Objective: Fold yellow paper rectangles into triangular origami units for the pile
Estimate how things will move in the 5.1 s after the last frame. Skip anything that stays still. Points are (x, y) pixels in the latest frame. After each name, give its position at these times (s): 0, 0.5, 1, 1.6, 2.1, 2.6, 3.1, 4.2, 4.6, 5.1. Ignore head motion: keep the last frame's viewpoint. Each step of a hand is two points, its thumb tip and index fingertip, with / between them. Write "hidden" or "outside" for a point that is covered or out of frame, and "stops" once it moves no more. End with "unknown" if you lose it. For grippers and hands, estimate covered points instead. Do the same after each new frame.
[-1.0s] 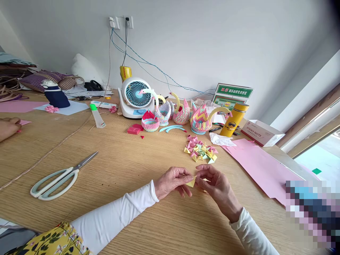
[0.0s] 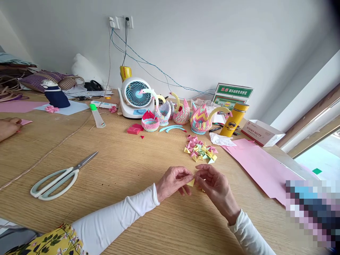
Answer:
small folded yellow paper: (192, 182) (194, 176) (193, 179) (191, 182) (191, 183) (191, 172) (192, 177) stops
left hand: (196, 176)/(195, 180) (194, 178)/(193, 175) (196, 178)/(193, 177) (196, 179)/(192, 181) (196, 180)/(193, 183) (192, 172)/(188, 171) (194, 173)/(191, 174) (196, 178)/(191, 176) (196, 179)/(194, 183) (194, 180)/(196, 184)
right hand: (196, 177)/(197, 169) (198, 174)/(199, 170) (197, 176)/(197, 173) (195, 177)/(194, 175) (194, 179)/(193, 179) (198, 174)/(196, 173) (194, 175)/(193, 179) (192, 178)/(188, 184) (193, 177)/(192, 185) (192, 177)/(190, 181)

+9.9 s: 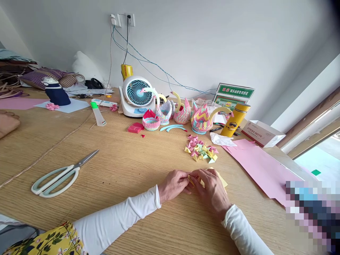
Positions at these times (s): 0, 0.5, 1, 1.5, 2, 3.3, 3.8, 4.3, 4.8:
small folded yellow paper: (190, 177) (190, 176) (194, 179) (195, 169) (194, 171) (193, 173) (192, 178) (193, 178) (190, 175)
left hand: (192, 181)/(198, 185) (194, 181)/(196, 187) (196, 175)/(197, 178) (192, 167)/(190, 170) (193, 171)/(192, 172) (195, 171)/(195, 175) (195, 173)/(195, 177) (195, 174)/(193, 177) (194, 171)/(191, 173)
right hand: (193, 177)/(191, 180) (193, 177)/(191, 180) (197, 173)/(195, 174) (196, 173)/(197, 165) (198, 172)/(195, 172) (193, 177)/(189, 165) (197, 179)/(189, 167) (197, 180)/(193, 162) (196, 173)/(192, 171)

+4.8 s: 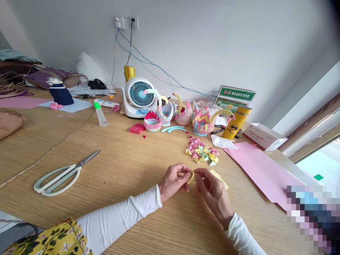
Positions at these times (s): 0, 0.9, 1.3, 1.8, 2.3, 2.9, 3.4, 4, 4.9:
left hand: (195, 173)/(192, 175) (196, 171)/(195, 178) (195, 175)/(192, 173) (195, 172)/(197, 174) (197, 176)/(199, 176) (194, 178)/(197, 184) (195, 177)/(196, 177) (196, 179)/(195, 176) (197, 179)/(194, 179)

